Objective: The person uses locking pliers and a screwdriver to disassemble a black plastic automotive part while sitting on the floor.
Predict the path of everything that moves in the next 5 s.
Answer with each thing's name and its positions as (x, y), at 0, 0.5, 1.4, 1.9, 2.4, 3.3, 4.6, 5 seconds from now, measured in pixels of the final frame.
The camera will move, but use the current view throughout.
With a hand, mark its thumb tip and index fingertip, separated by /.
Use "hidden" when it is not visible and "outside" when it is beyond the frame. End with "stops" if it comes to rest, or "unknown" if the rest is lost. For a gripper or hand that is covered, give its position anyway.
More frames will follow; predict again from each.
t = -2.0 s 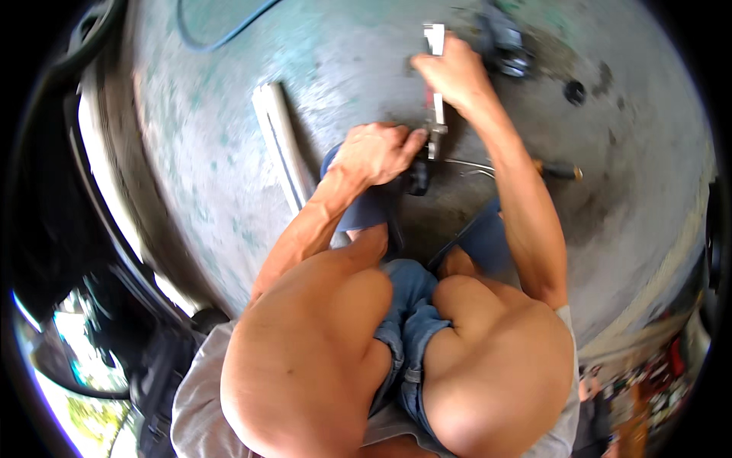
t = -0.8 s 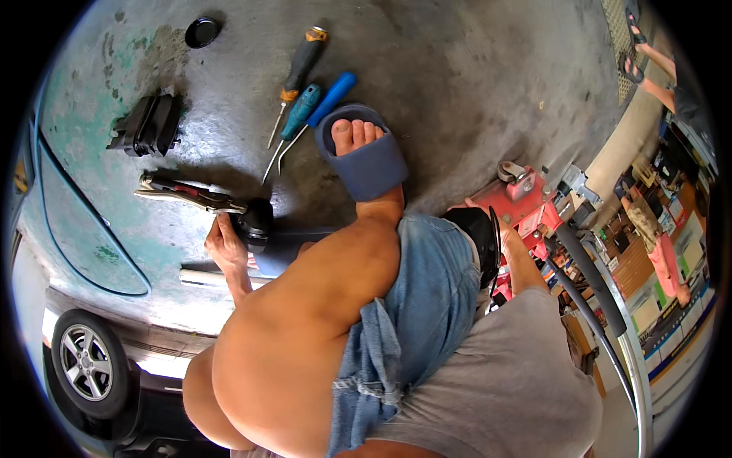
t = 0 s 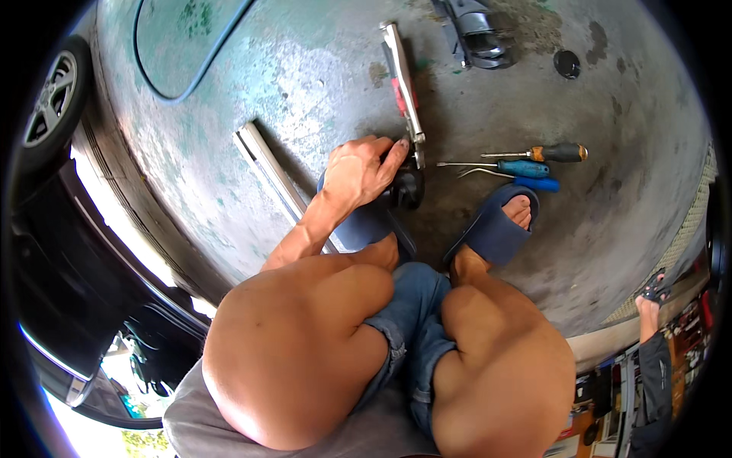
locking pliers with red and black grip: (404, 94) (404, 94) (404, 94) (430, 95) (413, 104) (455, 191) (454, 182) (455, 177)
rounded black plastic automotive part: (405, 183) (412, 181) (414, 181) (427, 179) (419, 154) (400, 120) stops
left hand: (402, 146)/(386, 161) (413, 138)/(396, 151) (425, 169)/(413, 143) (424, 208)/(417, 148) (418, 180)/(407, 126) (411, 153)/(386, 88) (394, 144)/(395, 97) (392, 141)/(391, 95)
right hand: (476, 338)/(476, 294) (535, 263)/(532, 251) (421, 115)/(448, 94) (406, 78)/(432, 67) (395, 93)/(423, 89) (475, 269)/(490, 193) (470, 227)/(478, 205) (481, 223)/(477, 198)

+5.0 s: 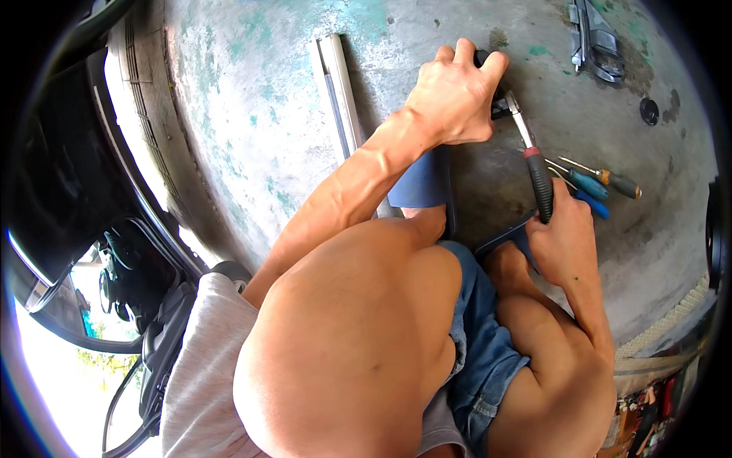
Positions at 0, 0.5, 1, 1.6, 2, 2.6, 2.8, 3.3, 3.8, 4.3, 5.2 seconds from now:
locking pliers with red and black grip: (535, 164) (528, 154) (527, 146) (534, 155) (530, 159) (538, 161) (534, 150) (529, 138) (524, 126) (539, 126) (543, 116)
rounded black plastic automotive part: (489, 88) (483, 80) (481, 79) (496, 83) (495, 92) (513, 85) (499, 77) (492, 70) (485, 66) (505, 77) (509, 78)
left hand: (478, 108)/(494, 63) (473, 105)/(487, 58) (476, 110)/(485, 57) (490, 112)/(494, 66) (490, 122)/(494, 75) (493, 104)/(526, 78) (496, 103)/(507, 59) (483, 95)/(506, 53) (477, 93)/(500, 49) (515, 111)/(495, 45) (533, 114)/(482, 66)
right hand: (544, 218)/(545, 193) (535, 197)/(534, 158) (530, 171)/(532, 136) (523, 173)/(532, 157) (526, 195)/(535, 182) (520, 214)/(523, 186) (530, 206)/(536, 168) (524, 177)/(526, 141) (522, 163)/(523, 126) (527, 179)/(533, 164) (546, 189)/(537, 150)

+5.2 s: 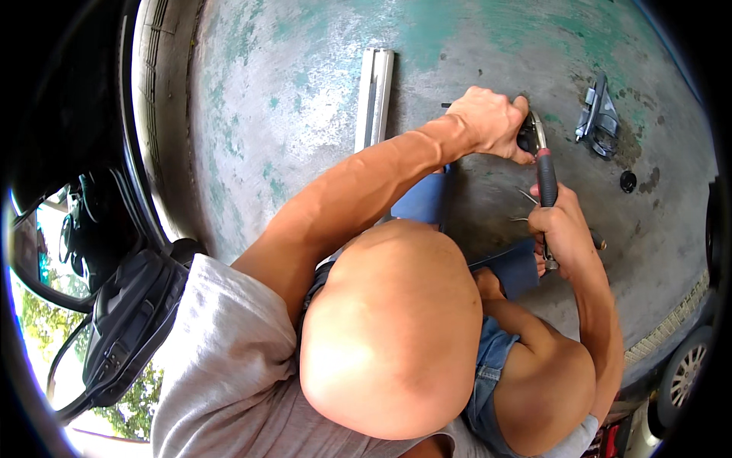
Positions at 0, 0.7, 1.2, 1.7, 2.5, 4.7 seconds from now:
locking pliers with red and black grip: (546, 168) (539, 161) (527, 157) (535, 185) (543, 209) (546, 223)
rounded black plastic automotive part: (523, 132) (517, 125) (502, 109) (494, 114) (502, 144) (521, 146)
left hand: (534, 165)/(502, 116) (531, 158)/(498, 107) (506, 138)/(485, 95) (508, 139)/(514, 103) (497, 201)/(531, 118) (505, 181)/(551, 130)
right hand: (535, 223)/(532, 193) (531, 214)/(531, 191) (523, 211)/(520, 186) (530, 219)/(535, 179) (546, 216)/(556, 196) (549, 245)/(559, 226)

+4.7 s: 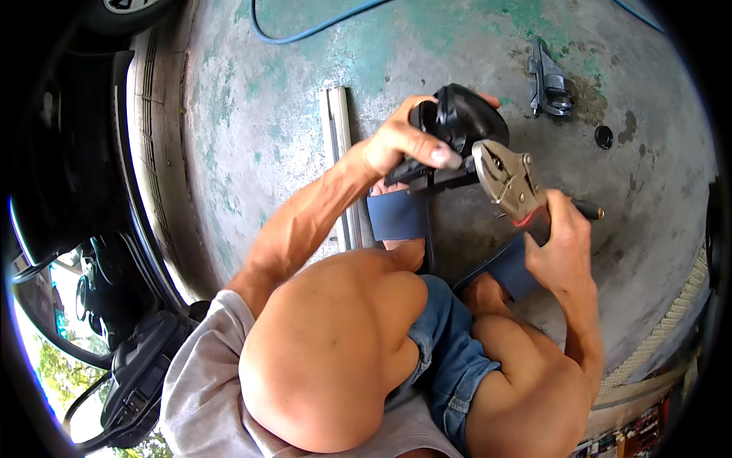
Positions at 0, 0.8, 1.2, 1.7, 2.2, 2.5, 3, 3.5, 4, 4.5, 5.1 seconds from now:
locking pliers with red and black grip: (524, 204) (544, 211) (555, 202) (554, 197) (522, 182) (506, 155) (472, 147) (473, 167) (486, 175) (482, 177) (480, 167)
rounded black plastic automotive part: (460, 128) (484, 145) (486, 130) (495, 149) (462, 139) (437, 119) (405, 110) (411, 114) (423, 118) stops
left hand: (447, 163)/(491, 105) (450, 166)/(527, 141) (465, 177)/(521, 113) (492, 203)/(527, 123) (457, 185)/(486, 108) (438, 146)/(462, 98) (388, 126)/(433, 91) (391, 142)/(443, 101) (399, 141)/(458, 106) (402, 144)/(454, 114) (407, 131)/(448, 115)
right hand: (535, 226)/(536, 201) (555, 229)/(566, 197) (567, 212)/(569, 180) (560, 188)/(571, 154) (536, 172)/(542, 137) (520, 167)/(531, 133) (502, 177)/(516, 137) (509, 179)/(504, 156) (526, 194)/(514, 168) (517, 191)/(506, 169) (520, 192)/(501, 162)

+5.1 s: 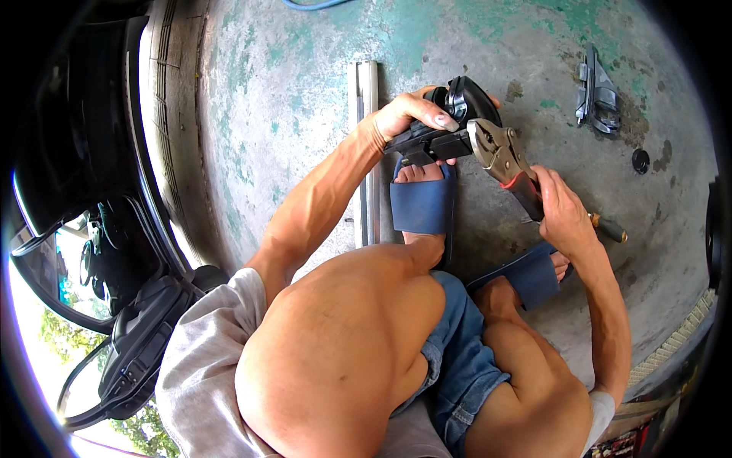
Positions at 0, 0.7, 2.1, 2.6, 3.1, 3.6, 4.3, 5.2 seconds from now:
locking pliers with red and black grip: (511, 169) (477, 169) (530, 201) (620, 210) (547, 204) (532, 200) (527, 192) (534, 185)
rounded black plastic automotive part: (457, 113) (449, 98) (492, 87) (474, 78) (483, 120) (483, 136) (477, 137) (507, 139)
left hand: (444, 125)/(486, 111) (435, 115)/(489, 103) (509, 132)/(498, 47) (491, 124)/(483, 28) (468, 142)/(521, 96) (492, 159)/(513, 130) (484, 164)/(496, 124) (503, 185)/(531, 125)
right hand: (549, 202)/(535, 168) (545, 200)/(535, 180) (504, 205)/(547, 164) (589, 266)/(563, 155) (527, 236)/(549, 168) (517, 233)/(549, 165) (522, 227)/(557, 155) (517, 192)/(553, 167)

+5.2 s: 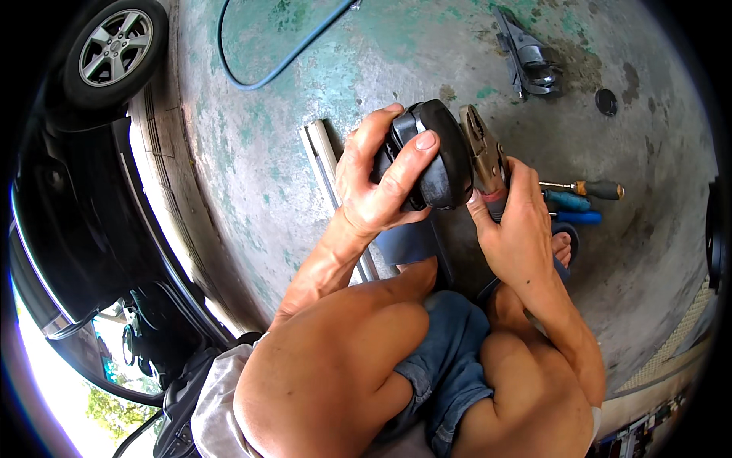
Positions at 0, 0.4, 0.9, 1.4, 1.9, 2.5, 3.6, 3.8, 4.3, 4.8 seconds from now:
locking pliers with red and black grip: (492, 183) (490, 185) (480, 178) (479, 182) (482, 193) (478, 194) (479, 178) (480, 181) (482, 196) (479, 191)
rounded black plastic automotive part: (426, 156) (426, 159) (432, 148) (433, 153) (428, 164) (424, 164) (425, 138) (426, 133) (424, 142) (404, 137)
left hand: (448, 199)/(432, 135) (427, 181)/(427, 133) (430, 172)/(430, 118) (430, 173)/(430, 124) (429, 186)/(426, 140) (422, 186)/(423, 144) (446, 164)/(409, 97) (435, 166)/(408, 90) (431, 172)/(417, 107) (423, 172)/(401, 99)
right hand: (476, 197)/(506, 157) (484, 208)/(502, 169) (474, 194)/(482, 173) (473, 202)/(483, 171) (485, 231)/(496, 194) (486, 227)/(490, 191) (485, 218)/(488, 182) (479, 228)/(486, 193) (485, 241)/(489, 202) (485, 235)/(495, 196)

